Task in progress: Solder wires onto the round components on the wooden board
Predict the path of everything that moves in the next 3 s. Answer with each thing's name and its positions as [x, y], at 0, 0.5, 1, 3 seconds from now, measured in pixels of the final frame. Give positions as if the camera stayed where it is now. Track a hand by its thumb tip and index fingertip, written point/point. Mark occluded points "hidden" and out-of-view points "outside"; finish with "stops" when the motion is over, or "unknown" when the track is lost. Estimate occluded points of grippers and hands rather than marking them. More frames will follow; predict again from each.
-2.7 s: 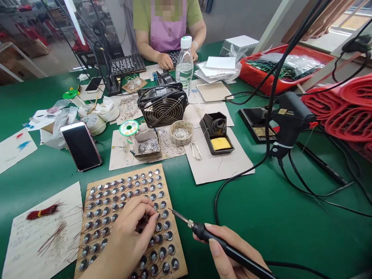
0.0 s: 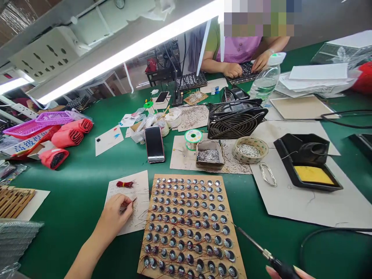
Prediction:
thin red wire: [131, 202] [166, 208] [218, 216] [220, 217]

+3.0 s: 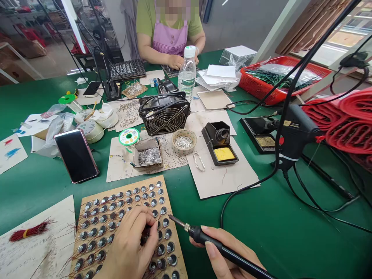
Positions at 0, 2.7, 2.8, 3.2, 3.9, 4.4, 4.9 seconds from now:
black soldering iron: hidden hidden hidden hidden [226, 218] [217, 217] [212, 221]
thin red wire: [159, 218] [157, 206] [157, 206] [157, 205] [140, 204] [149, 197] [156, 195]
left hand: [151, 223]/[153, 229] [149, 206]/[151, 213] [150, 206]/[151, 213] [150, 207]/[151, 213] [134, 210]/[133, 213] [141, 198]/[140, 204] [150, 195]/[151, 201]

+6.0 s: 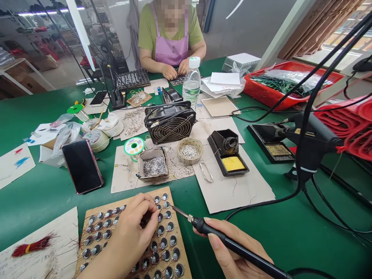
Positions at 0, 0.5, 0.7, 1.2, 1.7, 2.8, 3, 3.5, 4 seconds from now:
thin red wire: [161, 209] [163, 210] [164, 207] [163, 204] [163, 204] [163, 218] [164, 215] stops
left hand: [155, 209]/[156, 217] [158, 210]/[157, 217] [159, 208]/[160, 215] [159, 203]/[157, 213] [159, 203]/[157, 211] [158, 216]/[158, 223] [158, 213]/[157, 224] [160, 210]/[158, 221] [161, 210]/[161, 221]
right hand: [210, 236]/[206, 222] [213, 236]/[209, 222] [213, 237]/[209, 222] [209, 235]/[204, 221] [204, 232]/[199, 218] [211, 233]/[208, 219] [211, 234]/[209, 220] [209, 237]/[205, 225] [209, 235]/[205, 223]

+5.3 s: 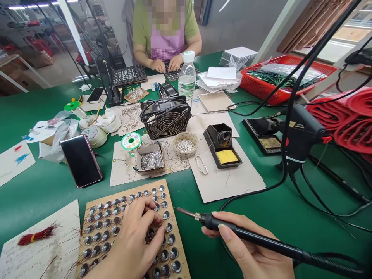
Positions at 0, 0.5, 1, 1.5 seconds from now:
black soldering iron: [235, 230] [225, 241] [224, 238] [221, 237]
thin red wire: [164, 222] [162, 218] [162, 214] [162, 214]
left hand: [159, 222]/[159, 226] [156, 216]/[156, 225] [157, 212]/[156, 223] [156, 211]/[156, 222]
right hand: [220, 227]/[214, 214] [208, 236]/[203, 225] [209, 232]/[205, 222] [205, 234]/[201, 223]

